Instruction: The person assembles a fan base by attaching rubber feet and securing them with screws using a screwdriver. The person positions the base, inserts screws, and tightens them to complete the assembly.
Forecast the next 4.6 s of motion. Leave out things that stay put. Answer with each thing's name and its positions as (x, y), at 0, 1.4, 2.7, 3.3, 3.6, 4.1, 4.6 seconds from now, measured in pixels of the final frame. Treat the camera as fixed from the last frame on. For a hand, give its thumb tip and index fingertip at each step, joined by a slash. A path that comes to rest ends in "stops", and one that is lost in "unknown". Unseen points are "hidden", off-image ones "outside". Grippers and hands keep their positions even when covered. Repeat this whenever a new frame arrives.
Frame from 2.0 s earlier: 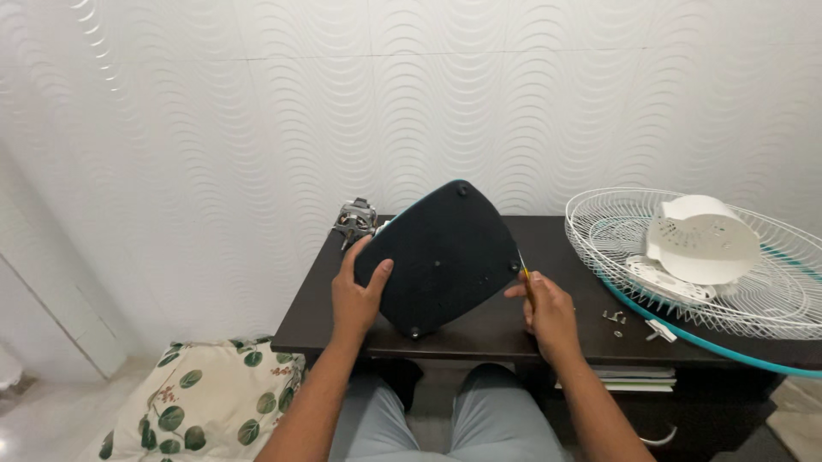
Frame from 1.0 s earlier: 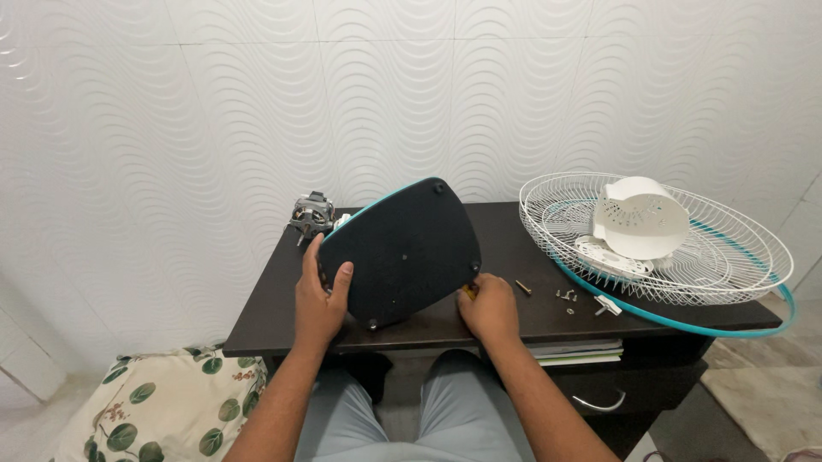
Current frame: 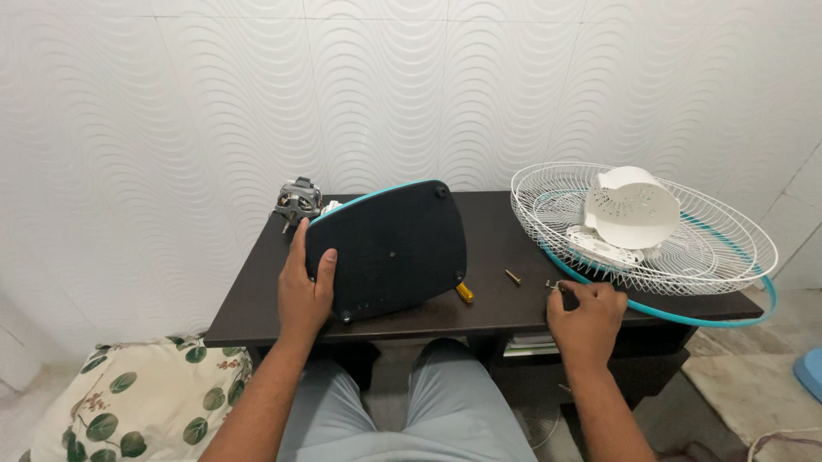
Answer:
right hand: (555, 293)/(563, 286) (543, 289)/(553, 284) (544, 293)/(541, 287) (581, 293)/(577, 284) (572, 308)/(567, 303) (572, 303)/(567, 295) (569, 301)/(562, 292)

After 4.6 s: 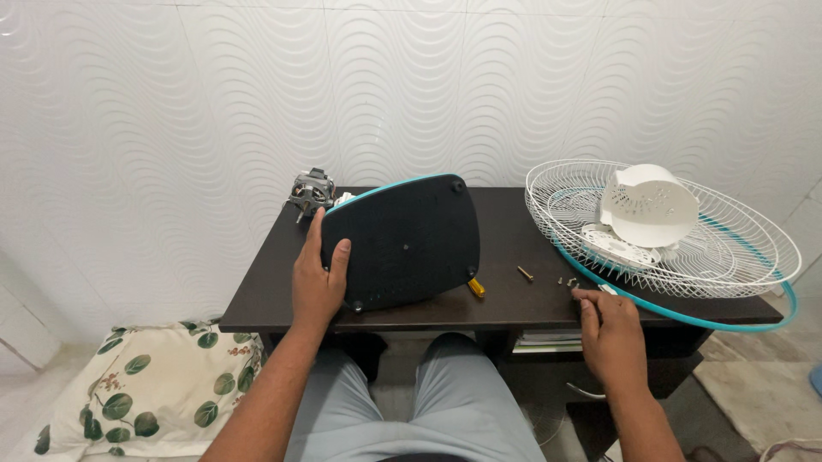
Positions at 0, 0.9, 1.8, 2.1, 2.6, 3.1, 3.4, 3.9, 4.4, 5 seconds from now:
black and teal fan base: (405, 245) (399, 248) (407, 242) (408, 242) (407, 246) (403, 245) (406, 237) (400, 221) (405, 241) (401, 245)
small silver screw: (574, 296) hidden hidden hidden hidden hidden (329, 220) hidden hidden hidden
right hand: (583, 301)/(576, 292) (418, 260)/(417, 249) (325, 235)/(326, 223) (322, 233)/(323, 217) (326, 231)/(326, 216) (330, 230)/(335, 219) (325, 228)/(337, 213) (334, 229)/(332, 215) (335, 235)/(331, 221) (333, 234)/(332, 222)

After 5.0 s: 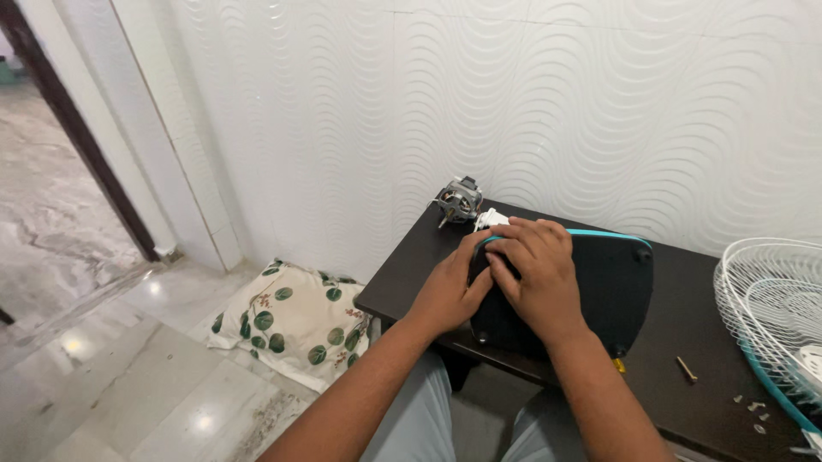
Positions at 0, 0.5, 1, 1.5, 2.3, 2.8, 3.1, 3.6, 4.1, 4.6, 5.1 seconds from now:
black and teal fan base: (563, 295) (564, 299) (570, 305) (566, 299) (580, 299) (582, 295) (584, 296) (584, 300) (582, 299) (581, 300) (574, 299)
yellow-handled screwdriver: (619, 364) (624, 369) (628, 373) (698, 333) (544, 303) (543, 301) (543, 301) (537, 301) (543, 297) (540, 289) (544, 279)
small silver screw: hidden (503, 259) (503, 259) (503, 259) (503, 259) (509, 264) (511, 264) (508, 264) (514, 263) stops
left hand: (495, 270)/(487, 230) (509, 272)/(497, 234) (512, 275)/(512, 232) (524, 258)/(508, 229) (547, 281)/(553, 230) stops
right hand: (491, 259)/(494, 247) (575, 289)/(581, 276) (612, 369)/(652, 344) (705, 346)/(717, 345) (537, 306)/(549, 297) (537, 308)/(550, 301) (536, 307)/(549, 299) (530, 309)/(553, 295) (537, 306)/(564, 288) (550, 291)/(559, 295) (556, 286)/(558, 299)

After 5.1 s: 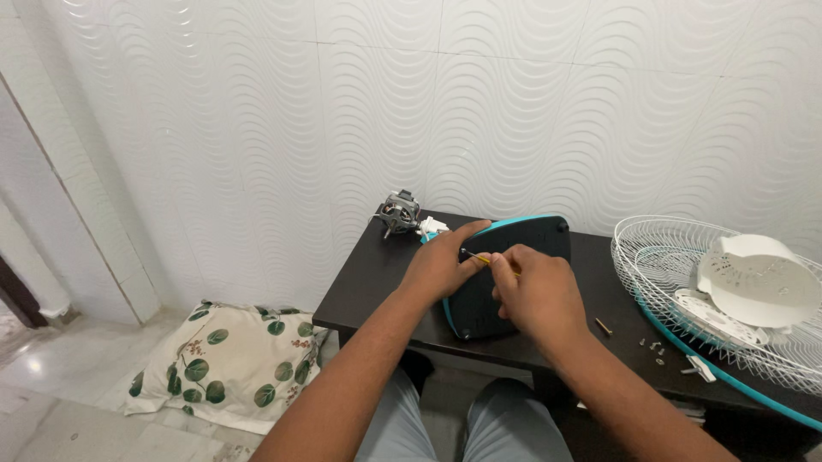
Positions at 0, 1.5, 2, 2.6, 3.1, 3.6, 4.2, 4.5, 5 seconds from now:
right hand: (495, 263)/(498, 274) (495, 285)/(483, 255) (486, 270)/(491, 263) (488, 266)/(495, 257) (497, 272)/(501, 263) (495, 256)/(490, 263) (491, 253)/(490, 267) (493, 272)/(493, 263) (487, 271)/(485, 261)

